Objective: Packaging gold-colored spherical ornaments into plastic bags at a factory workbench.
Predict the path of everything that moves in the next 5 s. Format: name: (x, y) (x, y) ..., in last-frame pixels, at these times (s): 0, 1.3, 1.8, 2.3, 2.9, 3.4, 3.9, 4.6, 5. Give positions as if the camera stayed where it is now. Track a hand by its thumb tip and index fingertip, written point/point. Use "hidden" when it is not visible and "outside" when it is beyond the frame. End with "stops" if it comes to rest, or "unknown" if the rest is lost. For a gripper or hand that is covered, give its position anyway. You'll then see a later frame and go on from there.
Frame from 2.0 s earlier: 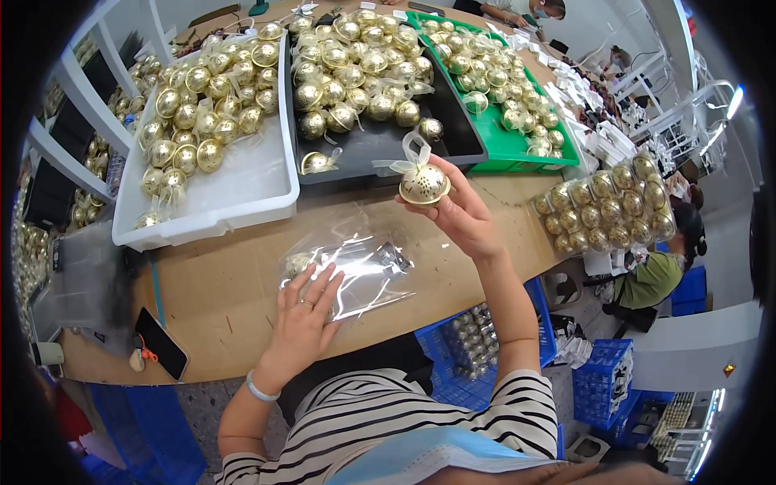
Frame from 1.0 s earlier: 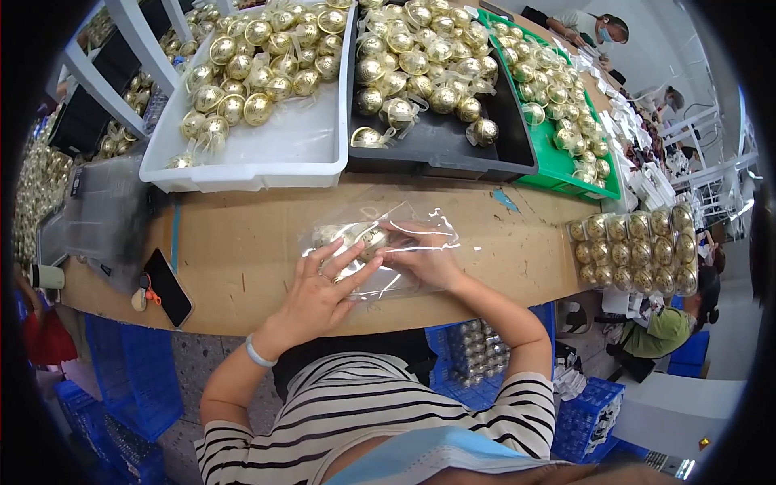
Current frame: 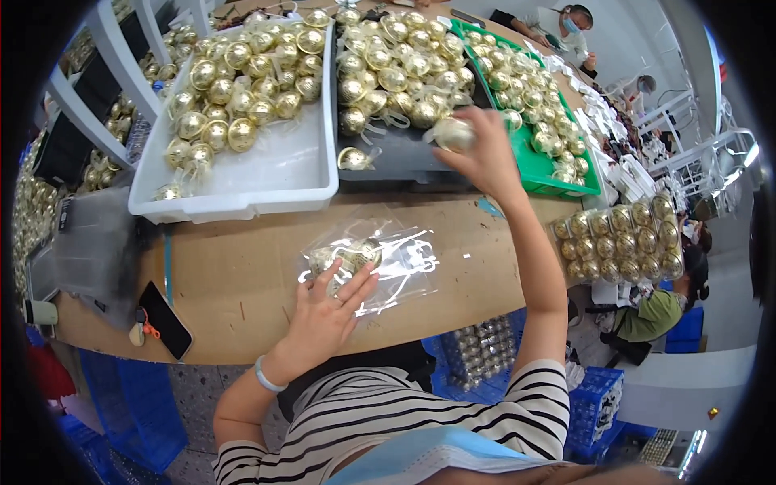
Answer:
gold ball ornament with ribbon: (453, 133) (437, 232) (389, 284) (373, 283) stops
gold ball ornament with ribbon: (510, 120) (510, 120) (510, 120) (510, 120) (496, 119) (531, 111) (471, 217) (403, 247) (407, 252)
left hand: (356, 317)/(377, 277) (354, 315)/(367, 266) (353, 315)/(376, 274) (353, 316)/(382, 286) (348, 317)/(377, 288) (353, 317)/(380, 289) (363, 308)/(381, 282) (375, 307)/(395, 271) (371, 307)/(398, 277)
right hand: (439, 155)/(456, 122) (428, 255)/(439, 220) (401, 285)/(382, 263) (523, 195)/(517, 188) (483, 119)/(490, 94) (520, 119)/(527, 105) (465, 229)/(477, 199) (411, 266)/(406, 230) (450, 235)/(480, 217)

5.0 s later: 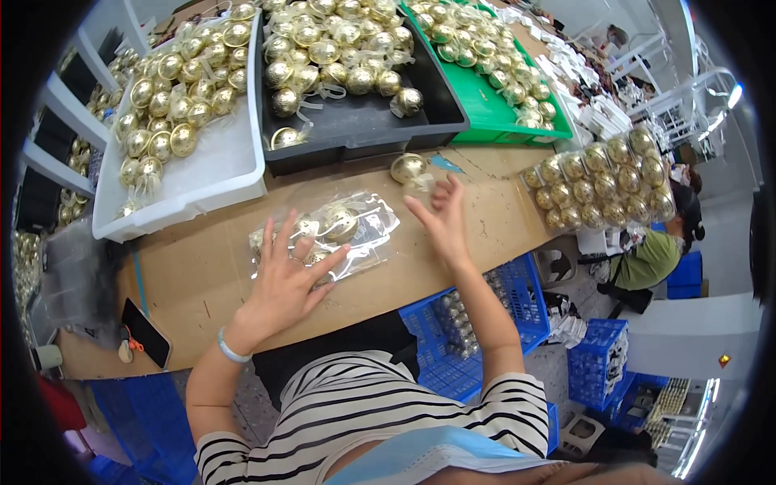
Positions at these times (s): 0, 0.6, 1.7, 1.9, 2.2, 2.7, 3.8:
clear plastic packaging box: (321, 239) (323, 239) (325, 242) (323, 242) (325, 242) (316, 245) (303, 291)
gold ball ornament with ribbon: (338, 223) (338, 223) (338, 223) (338, 223) (338, 223) (336, 221) (260, 322)
gold ball ornament with ribbon: (407, 169) (426, 190) (373, 248) (373, 247) (417, 200) (346, 259) (301, 322)
left hand: (328, 287)/(348, 252) (328, 285)/(347, 251) (327, 281)/(334, 216) (324, 283)/(332, 218) (325, 282)/(333, 216) (326, 285)/(327, 215) (317, 319)/(279, 305)
right hand: (405, 201)/(435, 177) (429, 198)/(421, 164) (391, 260)/(373, 224) (394, 259)/(377, 223) (414, 213)/(420, 181) (373, 257)/(361, 231) (319, 246)/(298, 233)

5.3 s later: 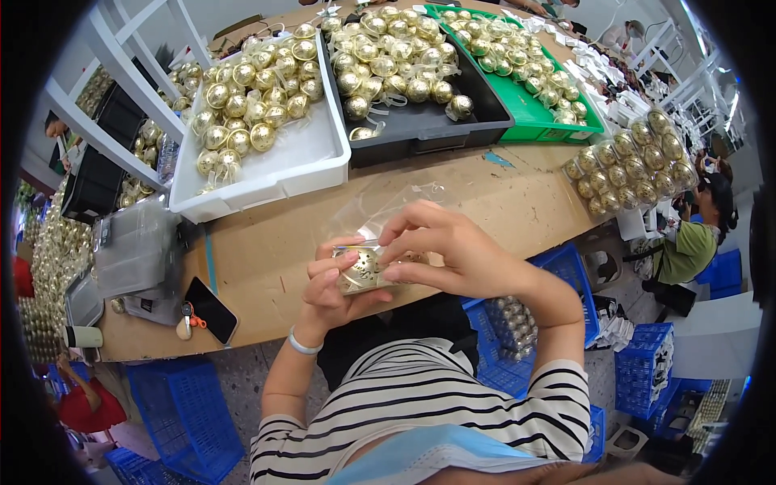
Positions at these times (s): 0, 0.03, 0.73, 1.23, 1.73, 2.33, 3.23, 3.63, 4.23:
clear plastic packaging box: (381, 264) (381, 264) (386, 261) (386, 268) (386, 274) (389, 271) (361, 220) (413, 276) (683, 111)
gold ball ornament with ribbon: (359, 267) (359, 266) (360, 264) (363, 271) (366, 277) (373, 275) hidden hidden hidden
left hand: (393, 296)/(337, 268) (394, 295)/(338, 268) (391, 298)/(355, 264) (390, 306)/(352, 269) (348, 280)/(336, 268) (363, 278)/(354, 278) (376, 274)/(368, 289) (394, 284)/(389, 286) (393, 217)/(380, 182)
right hand: (404, 279)/(386, 254) (398, 274)/(384, 256) (426, 245)/(411, 205) (413, 263)/(392, 240) (395, 312)/(401, 239) (408, 281)/(412, 265) (416, 250)/(422, 225) (438, 282)/(411, 251) (712, 137)/(697, 140)

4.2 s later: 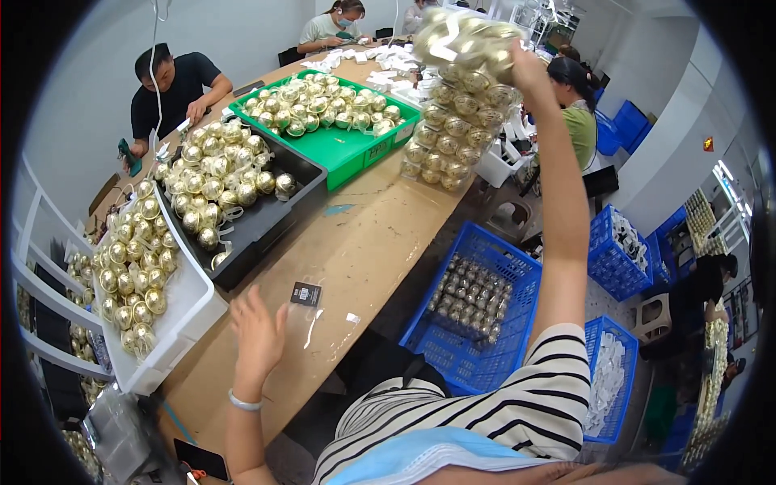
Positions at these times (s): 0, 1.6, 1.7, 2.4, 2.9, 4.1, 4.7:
clear plastic packaging box: (467, 44) (484, 62) stops
clear plastic packaging box: (297, 325) (314, 350) (313, 349) (288, 334) (271, 365) (273, 366) (226, 364)
left hand: (280, 313)/(253, 291) (325, 372)/(289, 335) (327, 371)/(289, 334) (259, 357)/(225, 329) (254, 385)/(231, 371) (221, 382)/(236, 382) (281, 387)/(246, 415)
right hand: (509, 39)/(500, 54) (350, 343)/(335, 325) (344, 331)/(329, 301) (303, 352)/(285, 304) (277, 390)/(252, 328) (262, 367)/(261, 355) (257, 373)/(251, 366)

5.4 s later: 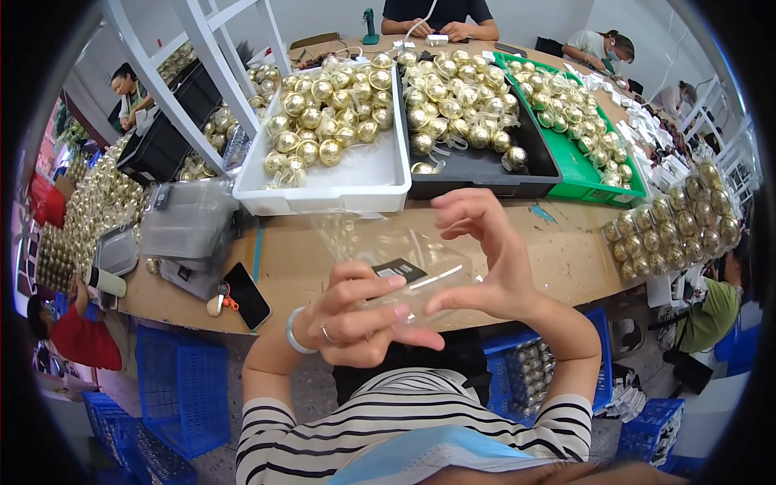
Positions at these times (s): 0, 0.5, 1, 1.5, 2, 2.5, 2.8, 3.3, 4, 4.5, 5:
clear plastic packaging box: (394, 267) (409, 282) (397, 255) (425, 273) (436, 270) (436, 271) (434, 280) (435, 268) stops
gold ball ornament with ribbon: hidden hidden hidden (382, 158) (508, 234) (492, 256) (419, 286) (389, 253) stops
gold ball ornament with ribbon: (330, 153) (330, 153) (330, 153) (330, 153) (330, 153) (330, 153) (330, 153) (330, 153) (385, 155) (515, 219) (413, 279)
left hand: (432, 340)/(378, 337) (436, 336)/(387, 310) (344, 277)/(337, 272) (391, 281)/(375, 252) (413, 308)/(421, 266) (413, 308)/(408, 258) (409, 316)/(410, 263) (410, 308)/(415, 264) (413, 309)/(417, 267) (409, 305)/(412, 263) (406, 309)/(409, 263)
right hand: (428, 296)/(432, 239) (424, 323)/(416, 255) (314, 165)/(288, 161) (387, 186)/(390, 147) (506, 256)/(515, 229) (494, 278)/(496, 244) (434, 296)/(422, 273) (487, 258)/(476, 252) (398, 183)/(394, 141) (508, 241)/(512, 209) (427, 301)/(418, 278)

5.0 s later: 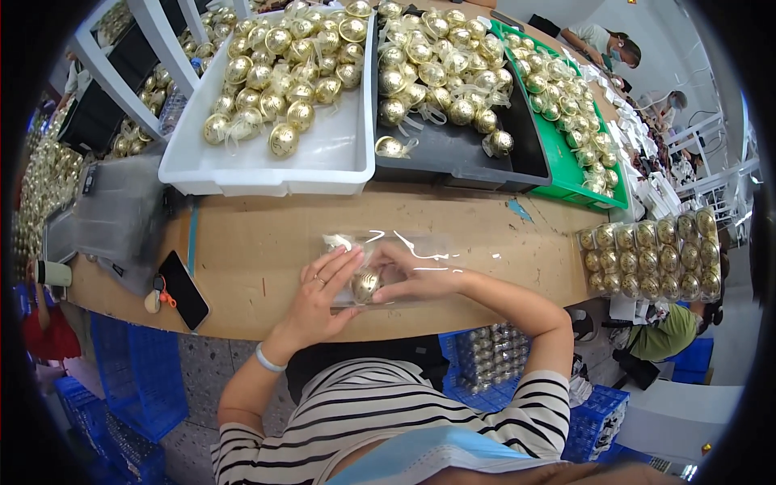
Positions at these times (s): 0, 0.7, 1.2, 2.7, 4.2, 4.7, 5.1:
gold ball ornament with ribbon: (389, 147) (389, 147) (494, 193) (392, 237) stops
gold ball ornament with ribbon: (500, 143) (500, 143) (500, 143) (500, 143) (408, 275) (404, 266) (404, 266)
small bunch of gold ball ornaments: hidden hidden hidden (592, 151) (592, 151) (592, 151) (539, 149)
left hand: (358, 308)/(363, 259) (361, 309)/(371, 263) (360, 309)/(369, 263) (373, 302)/(399, 267) (373, 302)/(398, 261) (370, 303)/(399, 278) (381, 292)/(372, 278)
right hand: (382, 304)/(372, 273) (431, 159)/(408, 149) (467, 208)/(500, 175) (487, 215)/(478, 202) (405, 290)/(396, 260) (594, 139)/(592, 130) (546, 144)/(550, 137)

